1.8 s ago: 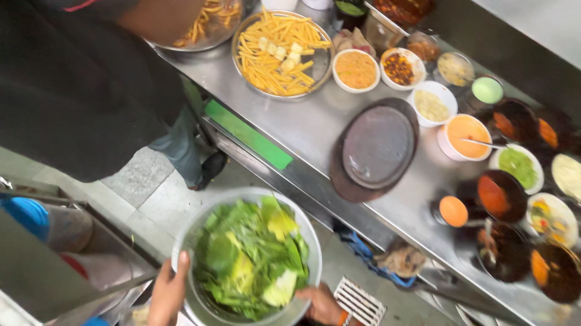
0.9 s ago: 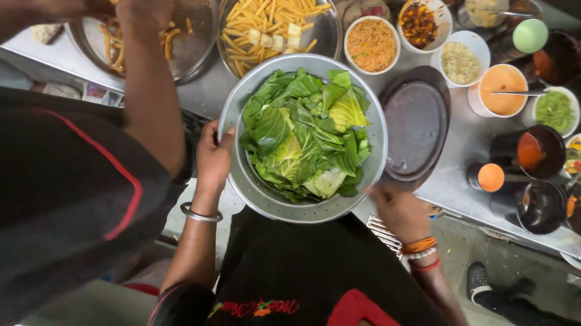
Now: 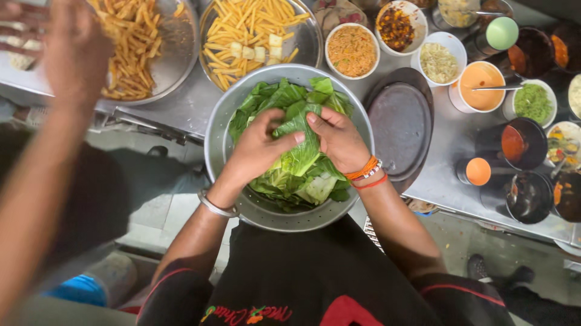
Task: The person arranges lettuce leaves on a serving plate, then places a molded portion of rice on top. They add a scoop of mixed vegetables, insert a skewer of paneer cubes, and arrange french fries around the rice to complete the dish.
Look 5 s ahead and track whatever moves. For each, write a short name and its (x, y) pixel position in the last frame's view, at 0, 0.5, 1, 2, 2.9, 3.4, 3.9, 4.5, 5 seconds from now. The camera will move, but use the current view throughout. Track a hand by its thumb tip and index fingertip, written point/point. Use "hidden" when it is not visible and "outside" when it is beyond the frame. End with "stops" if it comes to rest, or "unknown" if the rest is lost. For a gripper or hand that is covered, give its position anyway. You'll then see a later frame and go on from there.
small green lettuce leaf: (301, 140) (346, 167) (382, 171) (408, 169) (439, 170) (417, 183) (413, 177) (402, 170) (398, 169)
left hand: (300, 137)/(284, 112) (313, 145)/(317, 120) (346, 138)/(349, 120) (411, 151)/(402, 147) (444, 170)/(440, 168) (418, 162)/(413, 160) (408, 157)/(404, 152) (439, 144)/(436, 126) (287, 109)/(281, 95)
right hand: (313, 119)/(303, 116) (363, 165)/(361, 151) (410, 181)/(400, 167) (439, 172)/(441, 168) (438, 176)/(462, 153) (439, 182)/(443, 176) (435, 170)/(439, 167) (427, 165)/(433, 155) (412, 172)/(412, 168)

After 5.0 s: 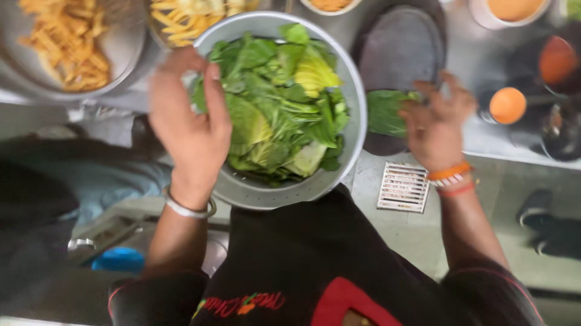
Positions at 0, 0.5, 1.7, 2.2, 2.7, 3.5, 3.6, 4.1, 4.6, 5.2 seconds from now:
yellow-green lettuce leaf: (247, 129) (236, 123) (261, 92) (276, 103) (281, 126) (271, 127) (271, 126) (279, 87) (266, 85) (356, 89)
left hand: (211, 78)/(197, 61) (222, 99)/(223, 92) (218, 63)/(227, 74) (247, 72)/(251, 73) (277, 93)/(276, 88) (268, 85)/(270, 88) (271, 91)/(276, 87) (286, 85)/(281, 80) (259, 53)/(261, 59) (334, 79)/(336, 64)
right hand: (404, 116)/(404, 111) (255, 131)/(246, 102) (296, 94)/(305, 79) (301, 82)/(293, 79) (270, 108)/(279, 99) (274, 106)/(269, 94) (277, 112)/(266, 95) (278, 99)/(296, 94) (271, 91)/(277, 80) (405, 97)/(398, 74)

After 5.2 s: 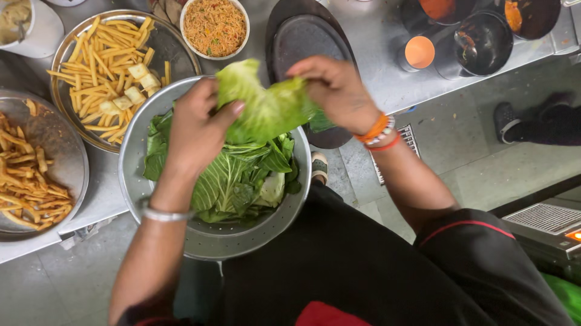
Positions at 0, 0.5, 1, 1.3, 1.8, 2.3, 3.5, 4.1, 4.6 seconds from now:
yellow-green lettuce leaf: (263, 104) (311, 68) (311, 67) (319, 64) (316, 73) (314, 67) (301, 69) stops
large veined green lettuce leaf: (218, 181) (218, 181) (218, 181) (218, 181) (218, 181) (218, 181) (213, 188) (226, 153) (241, 148)
left hand: (241, 106)/(236, 93) (278, 54)/(294, 59) (284, 55)/(287, 59) (302, 61)/(299, 59) (304, 67)/(300, 61) (297, 68)/(290, 65) (193, 187)/(185, 191) (192, 146)/(192, 123) (238, 169)/(234, 130)
right hand: (311, 88)/(292, 74) (333, 91)/(324, 82) (331, 110)/(318, 101) (334, 88)/(323, 78) (309, 98)/(311, 63) (309, 92)/(308, 71) (223, 217)/(193, 174) (232, 111)/(218, 106) (243, 124)/(237, 121)

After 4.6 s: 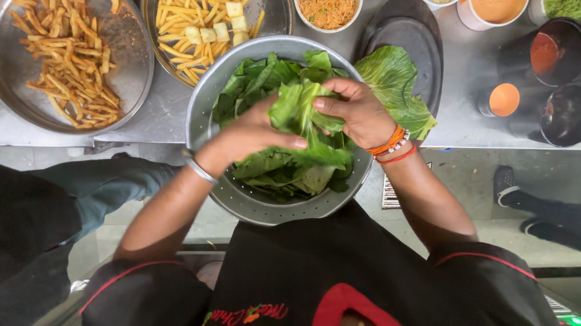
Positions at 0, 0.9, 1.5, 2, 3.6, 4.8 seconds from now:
large veined green lettuce leaf: (306, 122) (279, 88) (427, 68) (419, 72) (427, 61) (427, 61)
left hand: (303, 142)/(309, 102) (285, 97)/(288, 84) (420, 51)/(418, 35) (402, 36)/(402, 36) unknown
right hand: (322, 100)/(317, 94) (349, 119)/(340, 114) (452, 95)/(450, 85) (458, 90)/(464, 77) (426, 95)/(424, 86) (387, 131)/(390, 113)

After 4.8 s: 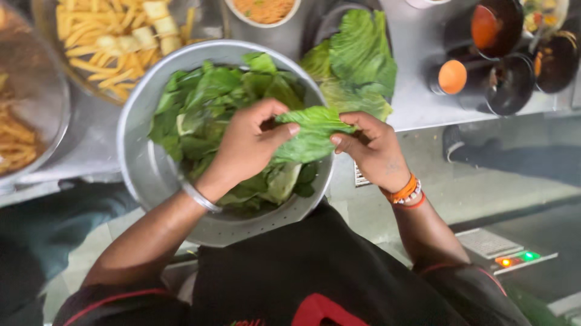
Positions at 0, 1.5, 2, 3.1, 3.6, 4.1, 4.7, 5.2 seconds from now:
metal colander of green leaves: (225, 143) (225, 143) (225, 143) (225, 143) (225, 143) (225, 143) (225, 143) (240, 142)
bright green lettuce leaf: (309, 134) (346, 2) (358, 12) stops
left hand: (299, 129)/(292, 122) (342, 38)/(338, 17) (359, 39)/(356, 29) (367, 65)/(369, 56) (358, 51)/(355, 44) (358, 37)/(357, 33) (269, 9)/outside (180, 189)/(146, 190)
right hand: (336, 137)/(336, 118) (362, 15)/(363, 4) (415, 30)/(417, 23) (397, 99)/(391, 88) (399, 91)/(393, 78) (398, 97)/(391, 84) (410, 96)/(406, 81) (313, 181)/(302, 173)

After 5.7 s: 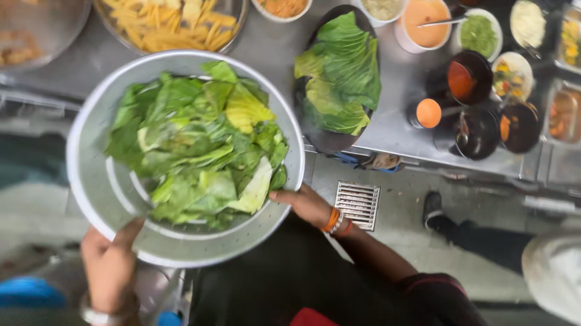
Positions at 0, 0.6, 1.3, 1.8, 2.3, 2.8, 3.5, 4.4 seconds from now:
metal colander of green leaves: (186, 158) (223, 303) (259, 200) (271, 167) (271, 167) hidden hidden hidden
left hand: (139, 221)/(137, 208) outside (238, 243)/(230, 242) (216, 251)/(213, 250) (258, 209)/(255, 205) (404, 146)/(407, 135) (381, 141)/(392, 138) (241, 291)/(231, 274)
right hand: (274, 193)/(266, 185) (292, 256)/(289, 254) (318, 219)/(315, 217) (293, 188)/(292, 187) (339, 256)/(336, 249) (438, 159)/(440, 153) (431, 159)/(422, 140) (495, 169)/(512, 171)

